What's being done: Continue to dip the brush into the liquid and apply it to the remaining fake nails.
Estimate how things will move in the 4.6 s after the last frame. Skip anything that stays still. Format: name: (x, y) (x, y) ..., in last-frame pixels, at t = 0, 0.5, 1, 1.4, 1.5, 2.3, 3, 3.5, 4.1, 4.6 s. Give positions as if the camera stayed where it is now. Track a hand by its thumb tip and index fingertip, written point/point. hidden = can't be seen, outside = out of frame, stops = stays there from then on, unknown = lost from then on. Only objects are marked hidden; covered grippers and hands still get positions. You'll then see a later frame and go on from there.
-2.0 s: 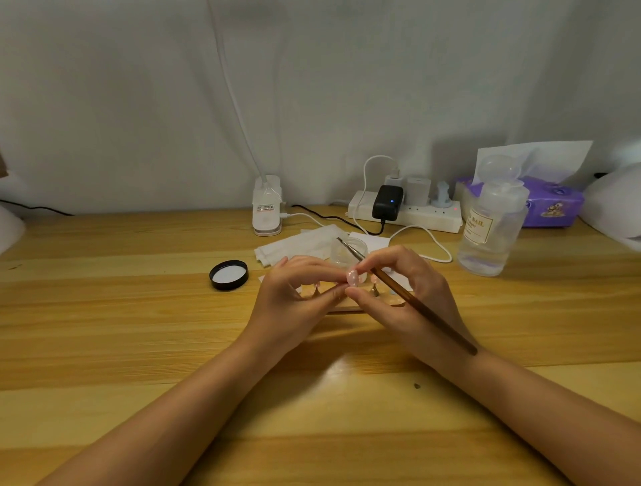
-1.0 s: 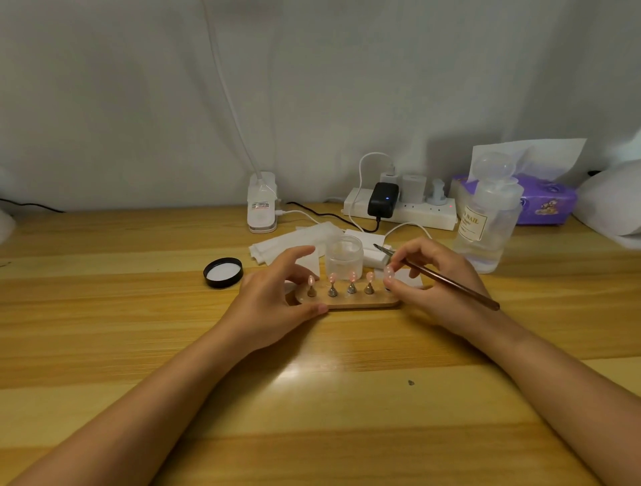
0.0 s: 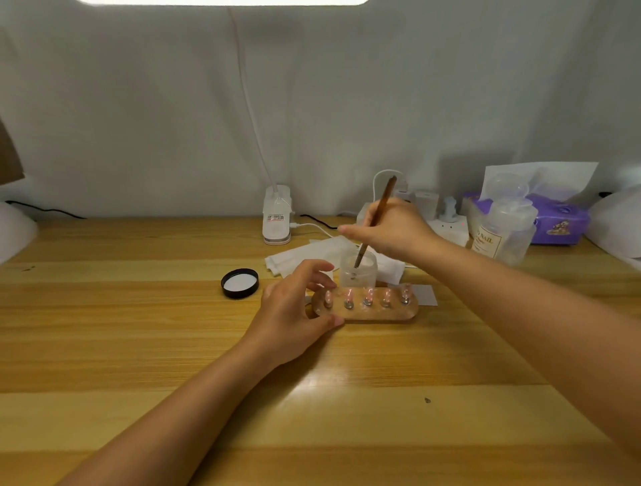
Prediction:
brown-handled nail brush: (376, 220) (420, 216) (489, 274) (480, 332) (485, 336) (482, 332) (502, 327) (460, 338) (433, 343) (436, 356)
right hand: (334, 223)/(361, 235) (383, 201)/(403, 220) (429, 230)/(418, 257) (447, 281)/(417, 313) (456, 282)/(420, 316) (444, 281)/(419, 319) (469, 277)/(438, 313) (417, 298)/(404, 319) (387, 311)/(379, 316) (381, 323)/(373, 327)

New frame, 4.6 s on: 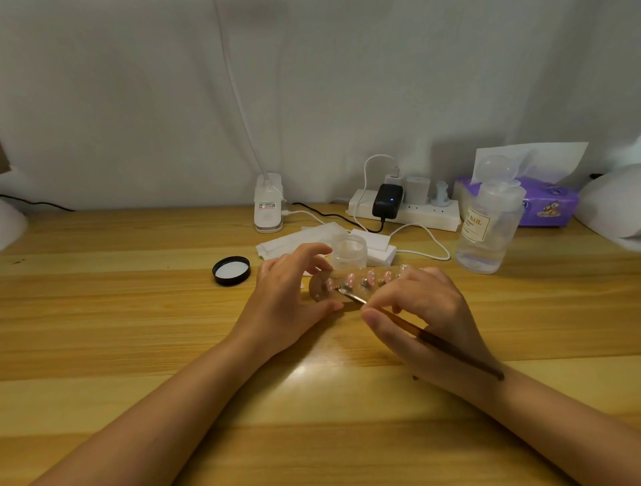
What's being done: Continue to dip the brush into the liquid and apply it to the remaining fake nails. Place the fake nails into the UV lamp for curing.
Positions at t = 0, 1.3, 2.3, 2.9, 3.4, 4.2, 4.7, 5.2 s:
brown-handled nail brush: (422, 334) (436, 305) (445, 265) stops
wooden stand with fake nails: (363, 285) (353, 261) (479, 277) outside outside outside outside outside
pink fake nail on metal peg: (404, 272) (398, 234) (532, 254) outside outside outside outside outside
left hand: (344, 307)/(334, 251) (338, 285)/(313, 236) (442, 315)/(419, 234) outside outside outside outside outside
right hand: (366, 303)/(360, 308) (425, 282)/(403, 264) (545, 273)/(524, 289) outside outside outside outside outside

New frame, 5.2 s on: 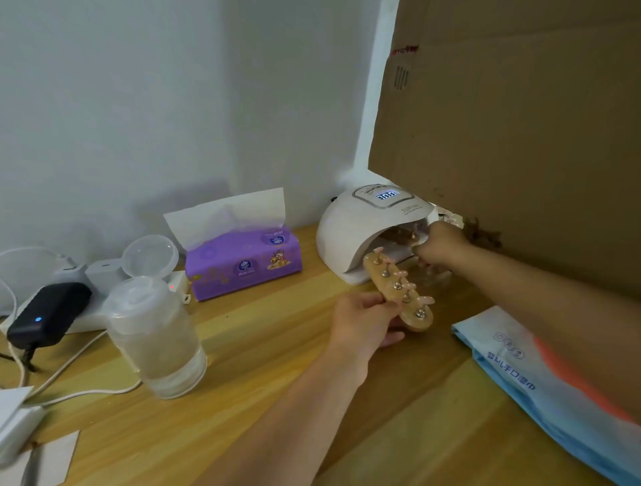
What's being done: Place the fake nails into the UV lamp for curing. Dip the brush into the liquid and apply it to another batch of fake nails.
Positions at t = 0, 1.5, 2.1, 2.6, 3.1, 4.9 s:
wooden stand with fake nails: (398, 290) hidden (381, 256) (381, 256) (381, 256) hidden
left hand: (401, 301)/(411, 298) (377, 295)/(383, 283) (366, 287)/(373, 277) (359, 283)/(365, 273) (374, 286)/(389, 280) unknown

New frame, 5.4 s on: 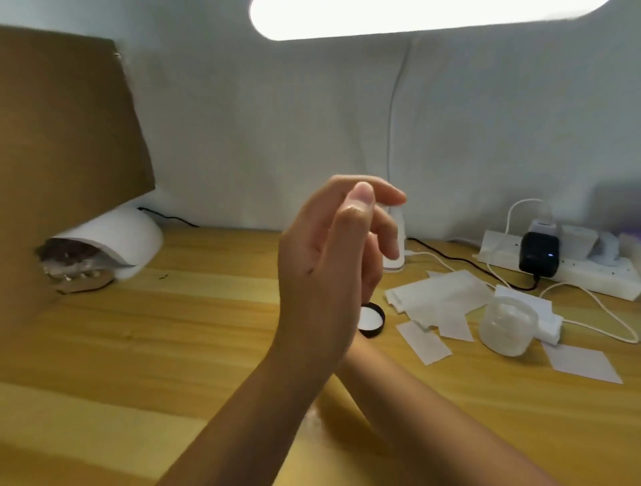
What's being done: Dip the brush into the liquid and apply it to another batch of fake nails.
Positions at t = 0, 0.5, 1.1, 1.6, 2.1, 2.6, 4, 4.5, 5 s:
brown-handled nail brush: (343, 284) (260, 290) (242, 279) (242, 280) (289, 248) (412, 307) (254, 278) (241, 284) (243, 284)
wooden stand with fake nails: (83, 282) (83, 282) (56, 276) (63, 280) (247, 286) (353, 316) (382, 360) stops
left hand: (364, 193)/(407, 212) (234, 220)/(246, 209) (110, 279)/(129, 260) (123, 277)/(147, 261) (262, 300)/(273, 263) (373, 342)/(391, 260) (193, 273)/(196, 265) (83, 260)/(56, 249) (92, 246)/(43, 250)

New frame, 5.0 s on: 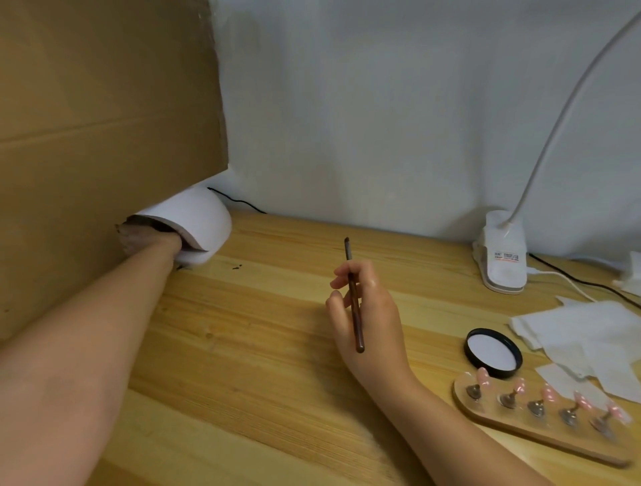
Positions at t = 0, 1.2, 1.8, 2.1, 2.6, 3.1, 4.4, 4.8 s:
brown-handled nail brush: (354, 295) (344, 301) (602, 338) outside outside outside outside outside
wooden stand with fake nails: hidden (181, 274) outside outside outside outside outside outside
pink fake nail on metal peg: hidden hidden (425, 404) outside (469, 448) outside outside outside
left hand: (169, 227)/(121, 226) (194, 297)/(142, 277) outside/(400, 352) outside/(586, 449) outside/(479, 386) outside outside outside
right hand: (330, 292)/(330, 275) (328, 301)/(320, 288) (533, 322)/(534, 302) outside outside outside outside outside

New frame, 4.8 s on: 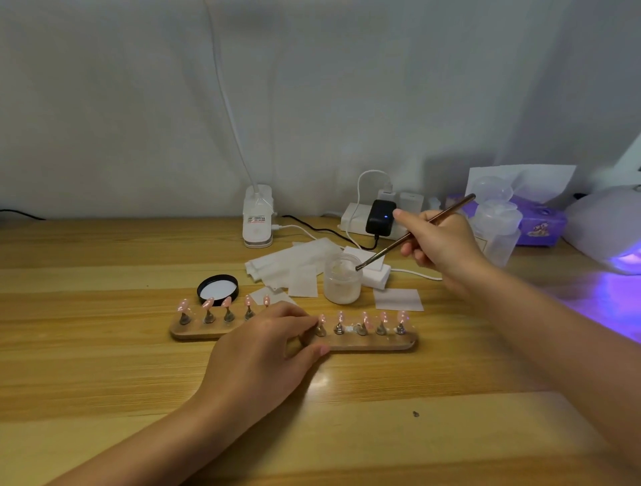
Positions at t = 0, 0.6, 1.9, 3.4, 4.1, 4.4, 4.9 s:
brown-handled nail brush: (416, 233) (442, 233) (418, 350) (419, 346) (434, 341) (418, 351) (416, 346)
left hand: (333, 343)/(330, 312) (331, 335)/(329, 315) (322, 328)/(330, 320) stops
right hand: (395, 207)/(404, 231) (432, 196)/(405, 217) (387, 307)/(348, 325) (388, 300)/(351, 327) (399, 296)/(362, 320) (383, 303)/(349, 331) (379, 302)/(349, 328)

